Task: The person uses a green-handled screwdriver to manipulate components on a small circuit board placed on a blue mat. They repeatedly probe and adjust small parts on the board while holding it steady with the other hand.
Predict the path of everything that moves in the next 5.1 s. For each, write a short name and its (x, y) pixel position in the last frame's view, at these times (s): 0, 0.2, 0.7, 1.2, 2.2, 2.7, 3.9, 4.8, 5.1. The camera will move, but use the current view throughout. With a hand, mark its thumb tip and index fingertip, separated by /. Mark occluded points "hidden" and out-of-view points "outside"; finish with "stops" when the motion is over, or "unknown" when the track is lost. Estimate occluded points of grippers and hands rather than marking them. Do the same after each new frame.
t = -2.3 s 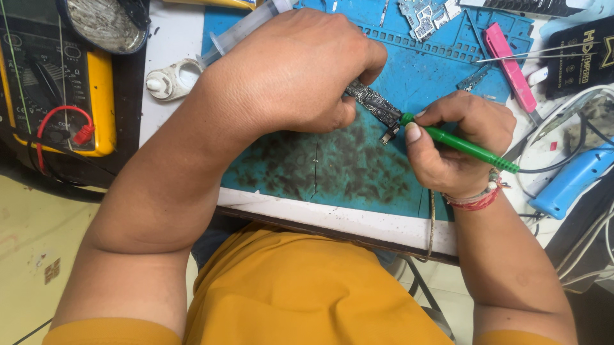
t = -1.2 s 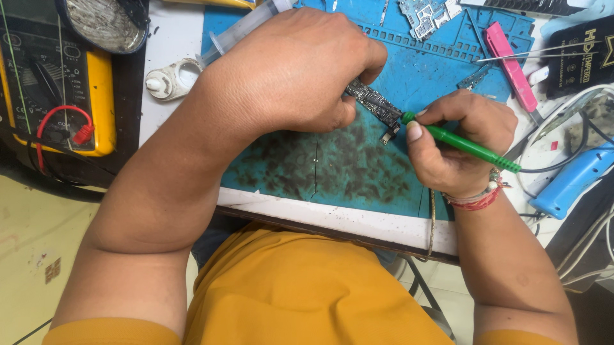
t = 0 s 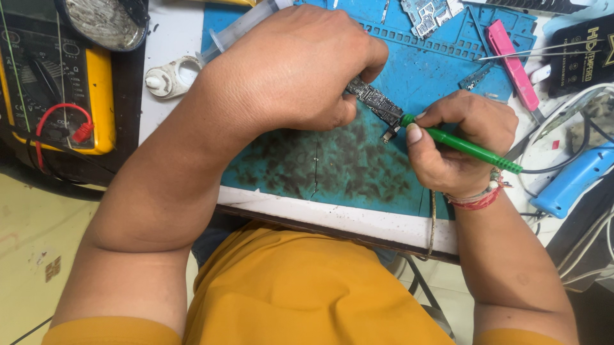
right hand: (412, 123)/(429, 120) (412, 122)/(431, 120) (412, 118)/(431, 118) (414, 117)/(433, 117) (418, 114)/(433, 115) (420, 112)/(435, 114) (417, 113)/(433, 117) stops

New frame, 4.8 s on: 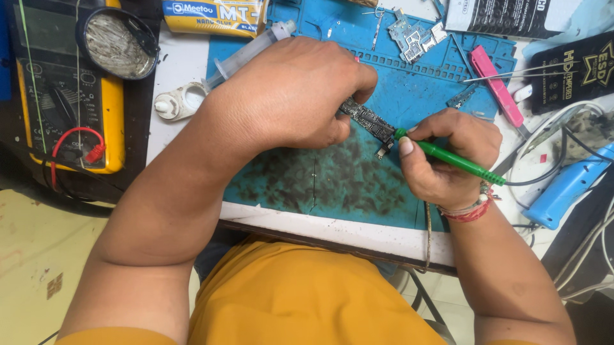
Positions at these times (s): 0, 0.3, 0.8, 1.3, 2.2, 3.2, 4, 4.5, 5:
green-handled soldering tool: (440, 153) (440, 154) (437, 156) (443, 150) (477, 134) (474, 133) (449, 148) (443, 158) (445, 157)
small narrow black circuit board: (366, 118) (364, 119) (365, 118) (364, 119) (361, 126) (356, 145) (347, 119) (350, 125) (351, 124)
left hand: (340, 127)/(349, 99) (338, 127)/(348, 100) (337, 127)/(347, 100) (338, 128)/(346, 102) (339, 136)/(338, 109) (346, 160)/(344, 138) (335, 133)/(342, 105) (337, 136)/(345, 115) (336, 137)/(345, 115)
right hand: (403, 136)/(419, 138) (403, 136)/(419, 137) (403, 138)/(419, 139) (408, 133)/(422, 133) (450, 112)/(462, 112) (446, 121)/(455, 110) (414, 132)/(427, 131) (406, 144)/(422, 141) (407, 143)/(423, 142)

